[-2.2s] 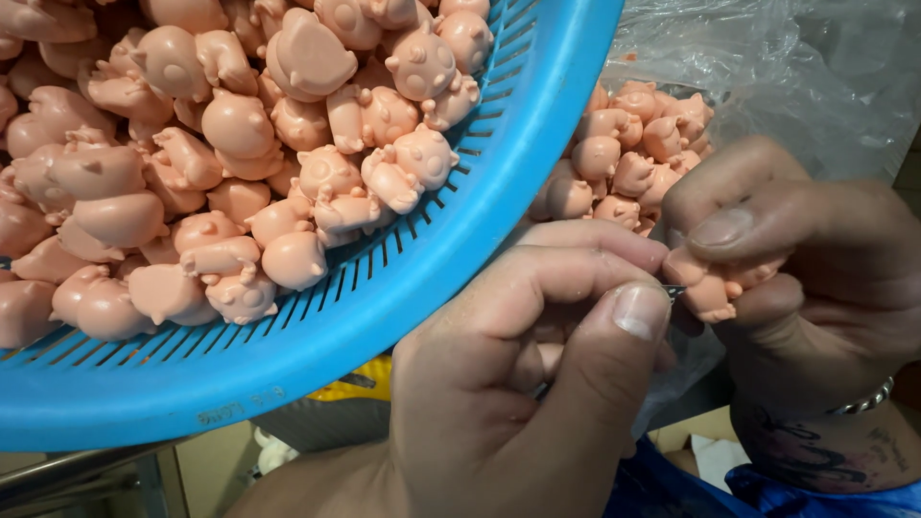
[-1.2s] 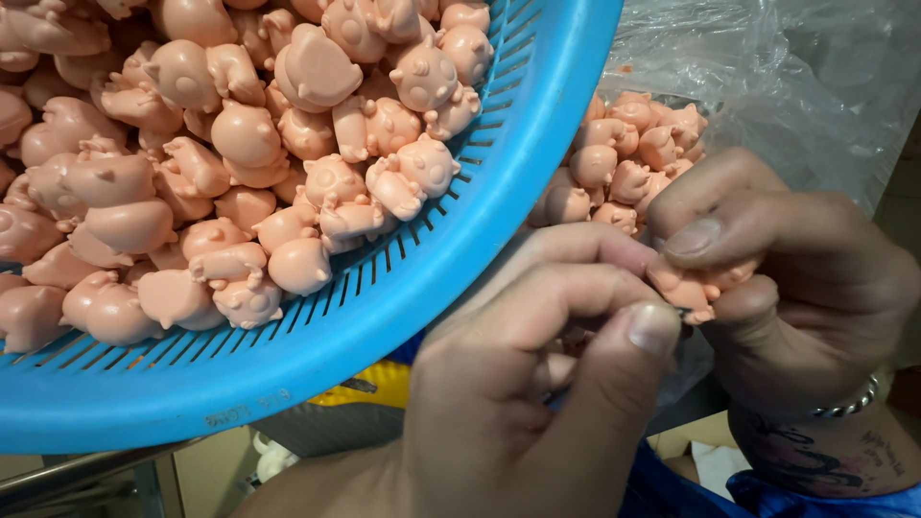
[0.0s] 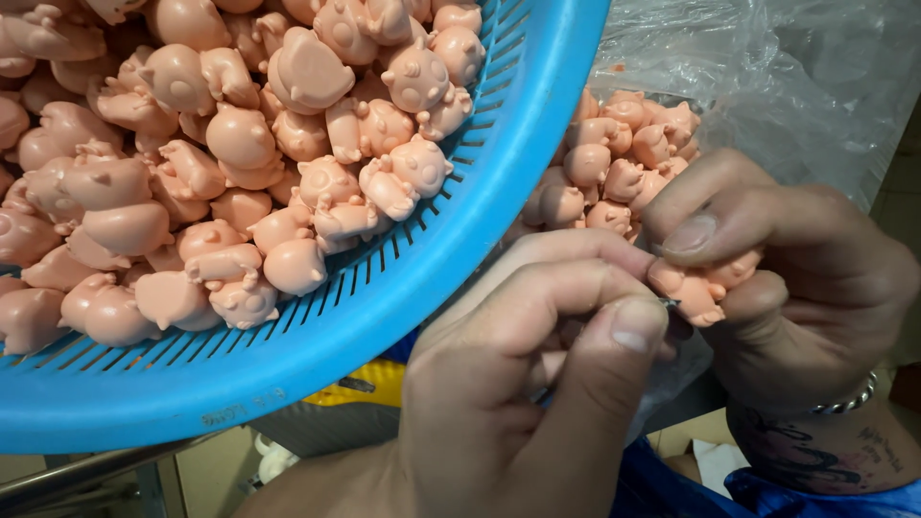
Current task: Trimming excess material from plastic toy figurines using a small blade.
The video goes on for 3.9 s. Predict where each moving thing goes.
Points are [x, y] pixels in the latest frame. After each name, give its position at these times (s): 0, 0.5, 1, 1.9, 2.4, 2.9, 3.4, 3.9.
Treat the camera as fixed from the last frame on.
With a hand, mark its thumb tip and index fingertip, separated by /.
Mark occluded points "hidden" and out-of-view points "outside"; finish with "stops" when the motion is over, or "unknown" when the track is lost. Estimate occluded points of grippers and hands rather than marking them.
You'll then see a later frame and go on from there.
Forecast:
peach plastic toy figurine: [704, 283] [701, 282] [704, 285] [705, 285] [709, 287] [713, 285] [708, 286] [720, 265]
slim silver snap-off knife: [669, 302] [681, 316] [676, 306] [680, 311] [697, 326] [691, 318] [694, 325] [712, 329]
left hand: [641, 322]/[651, 318] [652, 337]/[663, 330] [652, 330]/[654, 311] [654, 331]/[660, 314] [676, 350]/[685, 324] [663, 344]/[665, 313] [674, 351]/[680, 315] [673, 351]/[684, 312]
right hand: [743, 300]/[689, 248] [742, 305]/[686, 245] [751, 302]/[687, 246] [749, 308]/[690, 244] [748, 311]/[685, 245] [744, 307]/[689, 243] [745, 312]/[688, 242] [760, 269]/[717, 220]

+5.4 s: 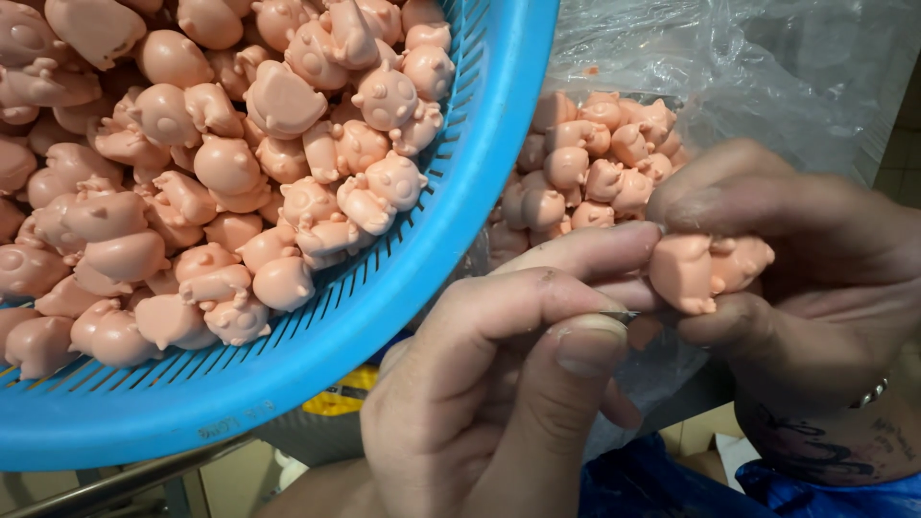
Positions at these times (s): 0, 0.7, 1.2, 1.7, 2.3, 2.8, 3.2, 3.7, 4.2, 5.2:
peach plastic toy figurine: [707, 270] [681, 267] [667, 265] [653, 262] [649, 263] [646, 262] [649, 260] [650, 263] stops
slim silver snap-off knife: [622, 315] [630, 300] [625, 299] [620, 293] [612, 291] [614, 294] [613, 287] [618, 294] [628, 295] [629, 301]
left hand: [598, 336]/[594, 303] [602, 324]/[604, 292] [602, 324]/[601, 301] [597, 314]/[603, 310] [588, 311]/[593, 294] [593, 312]/[600, 296] [589, 314]/[597, 295] [598, 316]/[606, 296] [609, 317]/[613, 300] [610, 321]/[614, 298]
right hand: [692, 324]/[695, 212] [684, 300]/[699, 228] [659, 280]/[680, 215] [651, 289]/[659, 237] [640, 293]/[650, 244] [641, 293]/[645, 240] [641, 286]/[649, 238] [640, 290]/[648, 238] [641, 288]/[649, 248] [641, 289]/[648, 247]

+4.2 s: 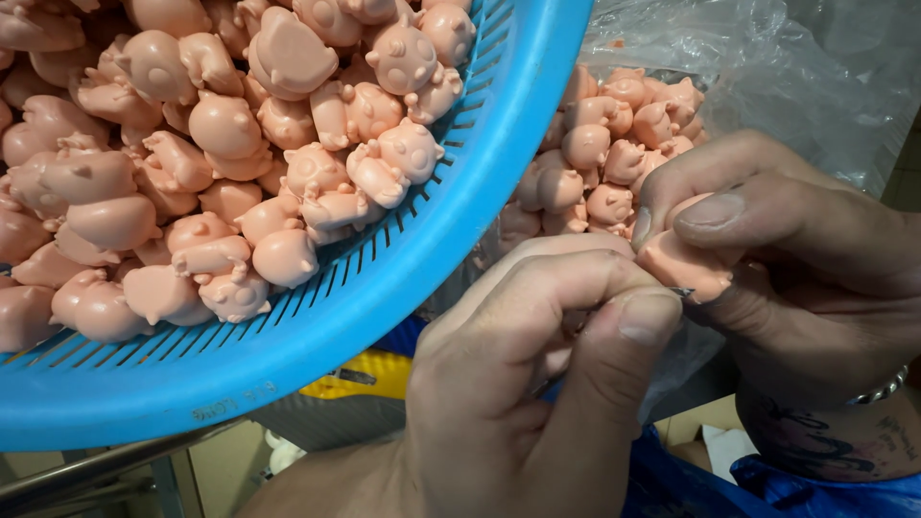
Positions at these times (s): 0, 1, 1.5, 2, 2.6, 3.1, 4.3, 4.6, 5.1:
peach plastic toy figurine: [688, 259] [689, 262] [689, 255] [729, 233] [722, 249] [711, 245] [704, 245] stops
slim silver snap-off knife: [681, 292] [682, 299] [673, 286] [694, 296] [721, 308] [712, 291] [699, 285] [702, 288] [706, 293]
left hand: [658, 316]/[661, 297] [660, 321]/[663, 294] [639, 312]/[645, 292] [762, 384]/[764, 344] [700, 330]/[688, 302] [681, 314]/[688, 288] [666, 304]/[673, 286] [670, 308]/[678, 287] [675, 309]/[678, 302]
right hand: [671, 284]/[686, 241] [670, 285]/[684, 240] [688, 276]/[666, 218] [754, 288]/[695, 204] [727, 265]/[710, 190] [732, 266]/[683, 189] [747, 266]/[674, 187] [747, 269]/[675, 189] [744, 271]/[670, 202]

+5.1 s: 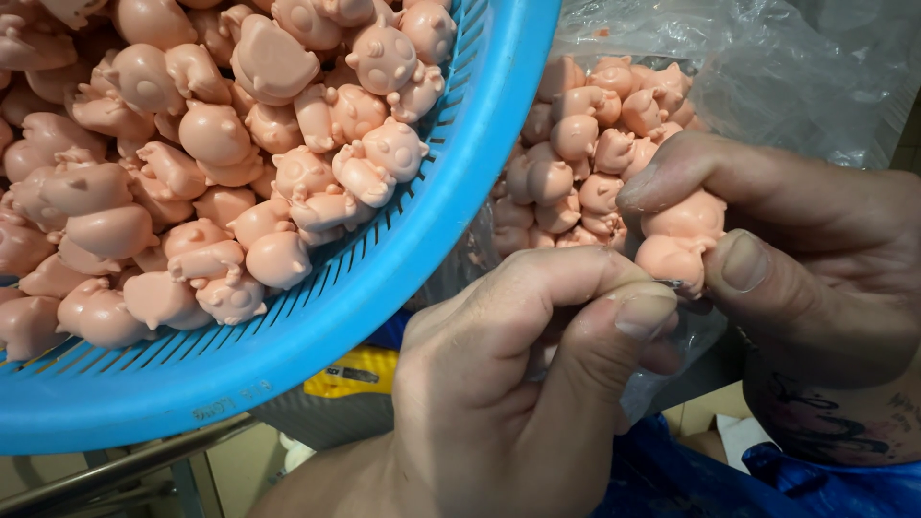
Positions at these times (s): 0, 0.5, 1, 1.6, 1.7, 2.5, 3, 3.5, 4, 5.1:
peach plastic toy figurine: [681, 240] [687, 241] [685, 248] [682, 249] [689, 249] [700, 235] [699, 251] [672, 271] [715, 266] [705, 277]
slim silver snap-off knife: [672, 285] [665, 286] [673, 289] [685, 294] [675, 286] [631, 271] [559, 372] [548, 361] [565, 365] [669, 300]
left hand: [640, 302]/[649, 295] [635, 304]/[637, 287] [637, 304]/[641, 291] [656, 312]/[647, 318] [639, 303]/[642, 296] [596, 307]/[592, 265] [674, 336]/[624, 262] [629, 344]/[570, 231] [648, 346]/[598, 257] [650, 327]/[642, 296]
right hand: [725, 260]/[651, 194] [730, 250]/[654, 188] [737, 258]/[650, 201] [726, 259]/[640, 216] [742, 255]/[647, 212] [749, 262]/[673, 181] [719, 297]/[741, 211] [699, 314]/[716, 251] [758, 294]/[738, 213] [699, 305]/[668, 209]

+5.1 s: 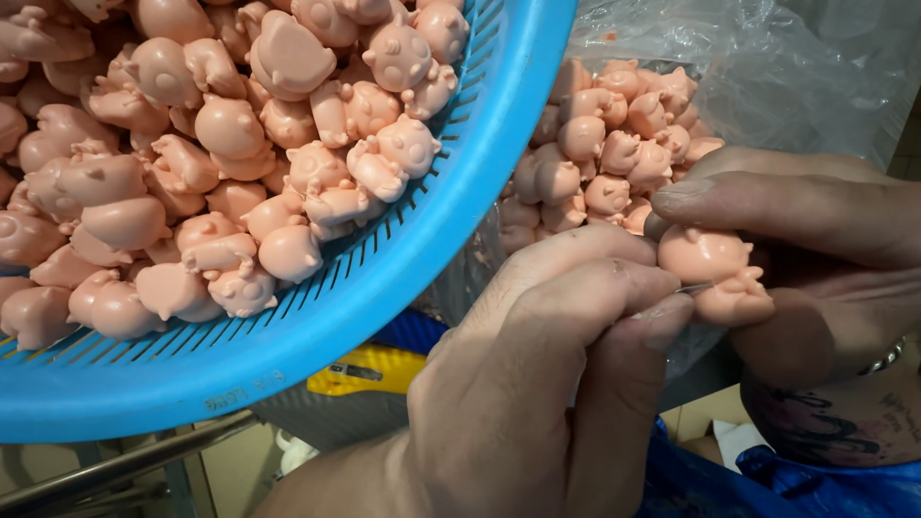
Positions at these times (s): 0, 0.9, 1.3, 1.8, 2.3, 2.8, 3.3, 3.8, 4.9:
peach plastic toy figurine: [714, 273] [715, 277] [717, 276] [715, 279] [714, 282] [715, 285] [752, 269] [703, 248] [710, 386]
slim silver snap-off knife: [688, 289] [693, 288] [699, 288] [701, 290] [700, 295] [714, 303] hidden hidden [534, 507]
left hand: [668, 316]/[661, 285] [676, 314]/[671, 289] [681, 316]/[673, 287] [681, 307]/[667, 289] [681, 318]/[674, 289] [698, 320]/[698, 306] [725, 344]/[717, 340] [693, 351]/[683, 310] [730, 468]/[747, 471]
right hand: [708, 302]/[678, 207] [720, 315]/[678, 214] [716, 297]/[679, 209] [704, 303]/[678, 214] [706, 305]/[680, 220] [722, 328]/[679, 227] [727, 288]/[737, 191] [734, 279]/[718, 193] [699, 420]/[689, 315]

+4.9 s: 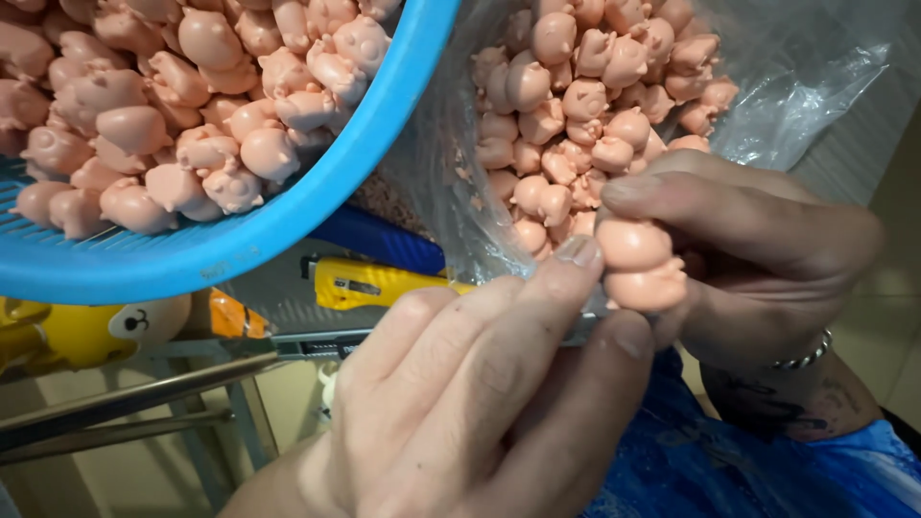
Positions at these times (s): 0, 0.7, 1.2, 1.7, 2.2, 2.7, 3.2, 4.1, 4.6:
peach plastic toy figurine: [640, 263] [636, 260] [637, 255] [638, 258] [641, 263] [640, 265] [638, 265] [625, 264] [618, 256]
slim silver snap-off knife: [432, 337] [408, 328] [415, 330] [425, 329] [432, 328] [431, 329] [436, 324] stops
left hand: [623, 312]/[629, 305] [601, 300]/[609, 295] [612, 293]/[610, 284] [618, 300]/[612, 292] [613, 306]/[616, 297] [613, 306]/[617, 291] [611, 317]/[619, 293] [607, 316]/[604, 280] [597, 305]/[597, 278]
right hand: [627, 297]/[626, 194] [622, 290]/[627, 196] [616, 303]/[616, 191] [624, 300]/[616, 200] [624, 297]/[631, 214] [620, 306]/[628, 217] [623, 305]/[624, 216] [618, 308]/[610, 228] [604, 292]/[601, 201]

